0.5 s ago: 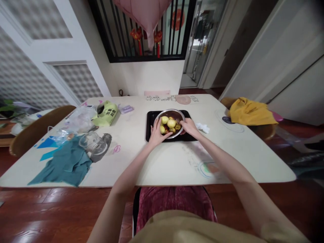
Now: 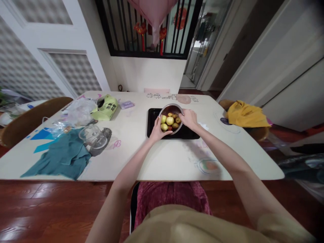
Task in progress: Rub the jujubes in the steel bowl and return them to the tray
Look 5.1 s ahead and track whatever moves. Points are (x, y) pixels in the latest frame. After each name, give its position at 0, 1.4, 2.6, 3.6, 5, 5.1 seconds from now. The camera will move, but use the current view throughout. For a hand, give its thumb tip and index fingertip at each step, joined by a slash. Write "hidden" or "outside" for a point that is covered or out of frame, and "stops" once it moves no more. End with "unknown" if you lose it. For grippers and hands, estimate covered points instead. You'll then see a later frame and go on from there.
steel bowl: (171, 119) (185, 117) (185, 151) (186, 157) stops
mottled brown jujube: hidden hidden hidden (183, 136) (179, 148) (179, 149)
left hand: (172, 133)/(162, 115) (172, 135)/(165, 120) (170, 134)/(176, 130) (173, 143)/(179, 148) (169, 137)/(175, 135) (168, 136)/(174, 132)
right hand: (181, 114)/(180, 115) (193, 111)/(191, 110) (191, 140)/(188, 142) (183, 133)/(181, 136) (179, 152)/(177, 149) (179, 153)/(177, 151)

